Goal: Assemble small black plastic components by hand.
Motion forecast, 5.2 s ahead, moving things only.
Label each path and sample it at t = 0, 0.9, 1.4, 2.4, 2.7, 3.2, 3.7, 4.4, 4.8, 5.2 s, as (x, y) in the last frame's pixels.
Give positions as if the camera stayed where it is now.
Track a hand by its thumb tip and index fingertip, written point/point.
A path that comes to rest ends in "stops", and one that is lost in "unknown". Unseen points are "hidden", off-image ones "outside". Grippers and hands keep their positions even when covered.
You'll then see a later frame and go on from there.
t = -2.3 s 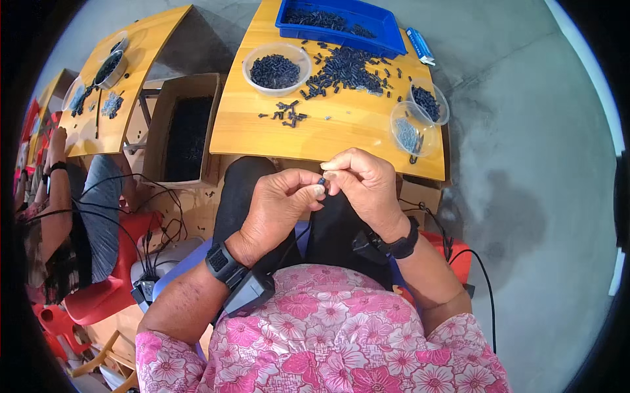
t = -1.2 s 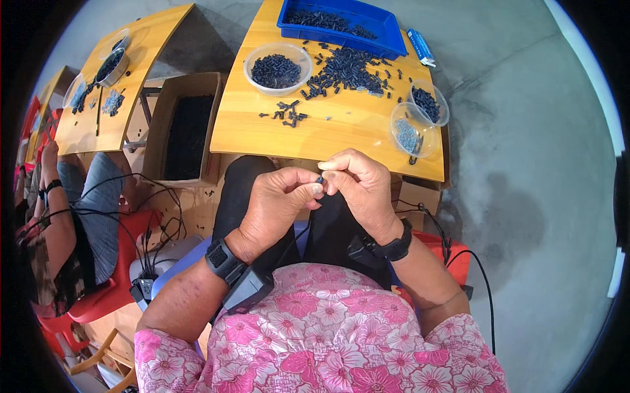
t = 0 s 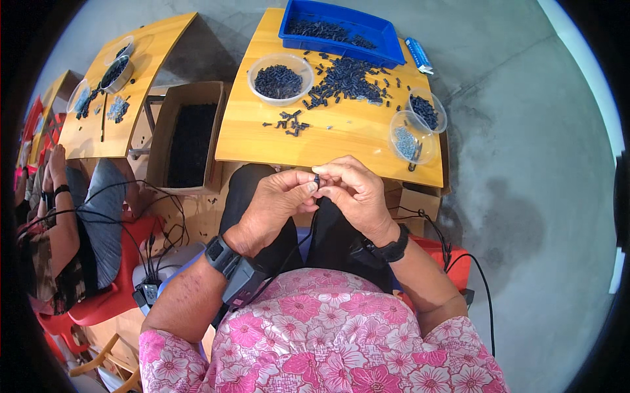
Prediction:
small black plastic assembly: (317, 181) (314, 186) (318, 164) hidden hidden hidden hidden hidden hidden hidden
left hand: (313, 186)/(320, 183) (306, 177)/(314, 184) (307, 158)/(314, 160) (312, 160)/(318, 151) (312, 158)/(317, 153) (313, 157)/(313, 152) (314, 158)/(312, 155) (315, 159)/(315, 156) (315, 163)/(315, 158) (312, 163)/(311, 159)
right hand: (324, 190)/(322, 174) (317, 192)/(313, 173) (320, 169)/(314, 154) (313, 159)/(313, 159) (312, 158)/(314, 161) (318, 155)/(317, 151) stops

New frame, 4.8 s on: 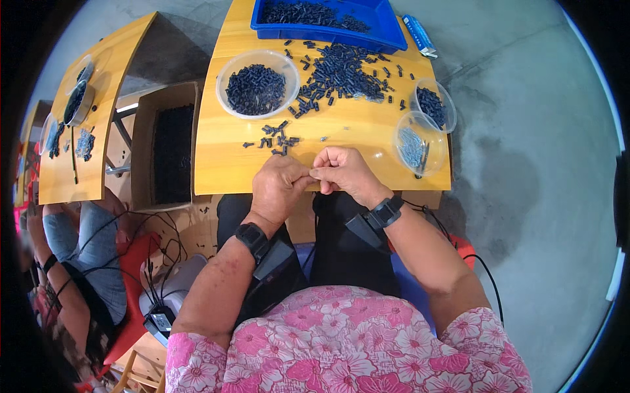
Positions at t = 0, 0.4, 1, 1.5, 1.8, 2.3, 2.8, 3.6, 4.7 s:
small black plastic assembly: hidden hidden hidden hidden (307, 168) (312, 188) (326, 207) (329, 215) (340, 205)
left hand: (310, 181)/(309, 175) (306, 181)/(304, 176) (310, 176)/(307, 171) (308, 179)/(304, 176) (304, 173)/(301, 168) (309, 188)/(314, 192) (311, 202)/(322, 206) (316, 204)/(324, 214) (329, 213)/(337, 218)
right hand: (313, 171)/(317, 171) (310, 172)/(313, 170) (310, 170)/(314, 167) (312, 175)/(315, 170) (317, 169)/(317, 162) (320, 202)/(316, 177) (331, 217)/(326, 198) (333, 221)/(322, 204) (348, 201)/(340, 199)

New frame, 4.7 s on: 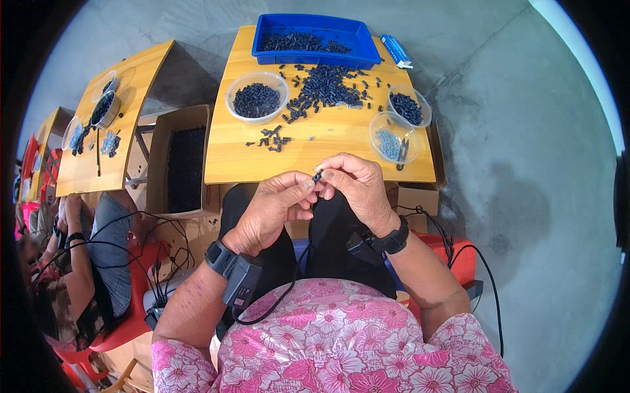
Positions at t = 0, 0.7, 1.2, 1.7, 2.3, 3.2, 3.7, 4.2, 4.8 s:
small black plastic assembly: (318, 177) (315, 179) (311, 179) (308, 169) hidden hidden hidden hidden hidden
left hand: (308, 182)/(317, 189) (312, 186)/(319, 182) (312, 187)/(317, 185) (306, 175)/(306, 173) (306, 172)/(306, 166) (307, 174)/(306, 172) stops
right hand: (325, 173)/(318, 172) (322, 175)/(316, 173) (317, 177)/(311, 174) (316, 169)/(311, 164) (309, 167)/(313, 167) (298, 129)/(298, 127) (292, 136)/(291, 132) (292, 137)/(291, 135) (293, 140)/(293, 138)

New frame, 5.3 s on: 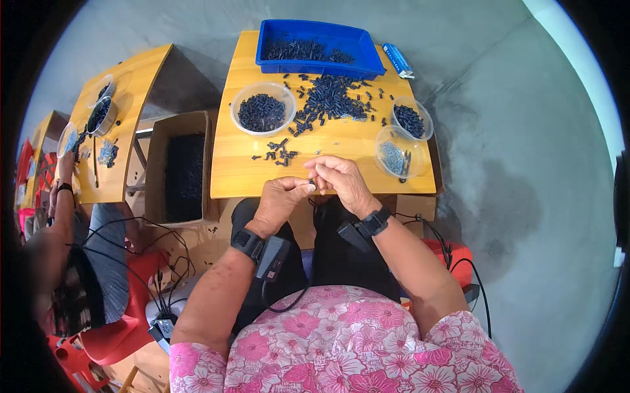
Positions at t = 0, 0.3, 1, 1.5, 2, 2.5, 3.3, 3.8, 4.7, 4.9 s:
small black plastic assembly: (312, 183) (305, 187) (303, 207) hidden hidden hidden hidden hidden hidden hidden
small black plastic stem: (292, 154) (292, 154) (292, 154) (292, 154) (295, 154) (303, 162) (308, 221) (310, 229) (302, 229) (302, 229)
left hand: (313, 189)/(312, 190) (308, 195)/(308, 196) (300, 209)/(304, 213) (235, 196)/(239, 201) (162, 190)/(166, 190) (224, 171)/(225, 159) (302, 220)/(304, 214) (305, 230)/(308, 224) (300, 234)/(299, 233) (301, 235)/(300, 233)
right hand: (320, 164)/(308, 165) (311, 192)/(303, 185) (306, 217)/(304, 202) (301, 196)/(298, 185) (303, 157)/(299, 146) (307, 162)/(308, 158) (313, 217)/(312, 215) (310, 231)/(307, 222) (342, 147)/(339, 141) (340, 146)/(339, 142)

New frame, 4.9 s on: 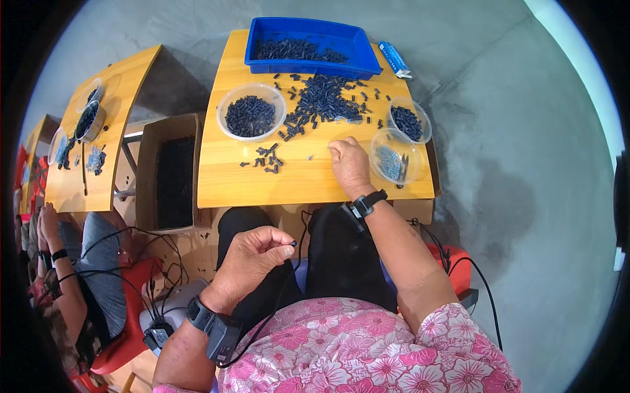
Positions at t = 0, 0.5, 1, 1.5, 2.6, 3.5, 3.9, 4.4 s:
small black plastic stem: (293, 244) (292, 243) (290, 240) (292, 230) (302, 243) (299, 241) (300, 243) (289, 239)
tiny metal spring: hidden hidden hidden (320, 191) (304, 237) (300, 235) hidden hidden
left hand: (292, 249)/(292, 246) (292, 249)/(291, 246) (288, 244)/(288, 242) (290, 235)/(292, 231) (299, 242)/(303, 240) (296, 240)/(302, 237) (299, 244)/(302, 239) (295, 243)/(296, 242)
right hand: (334, 150)/(332, 146) (332, 150)/(331, 148) (336, 151)/(328, 140) (326, 190)/(317, 185) (309, 235)/(301, 236) (313, 233)/(306, 231) (308, 239)/(308, 237) (304, 151)/(298, 149)

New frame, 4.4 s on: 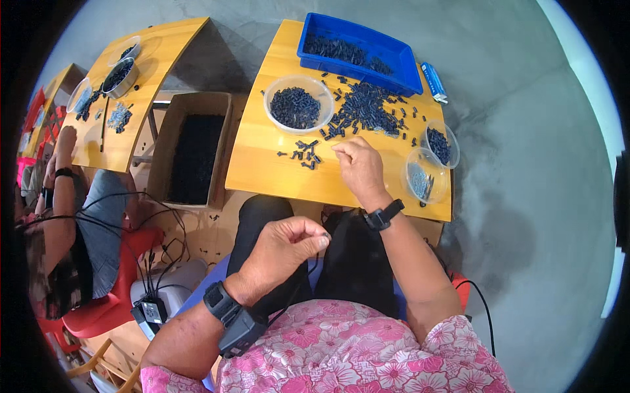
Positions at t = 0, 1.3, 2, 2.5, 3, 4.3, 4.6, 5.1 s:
small black plastic stem: (326, 236) (323, 240) (321, 238) (302, 206) (330, 229) (336, 239) (336, 239) (331, 235)
small black plastic cap: hidden (336, 132) (331, 133) (332, 158) (332, 222) (343, 232) (343, 231) (334, 229)
left hand: (327, 241)/(326, 240) (323, 247)/(322, 245) (322, 245)/(321, 243) (304, 213)/(308, 210) (329, 236)/(333, 232) (331, 247)/(334, 240) (333, 246)/(338, 242) (330, 241)/(333, 237)
right hand: (342, 152)/(337, 149) (346, 136)/(342, 132) (337, 134)/(336, 134) (333, 166)/(333, 163) (336, 228)/(339, 222) (350, 236)/(345, 231) (350, 234)/(345, 230) (344, 231)/(338, 227)

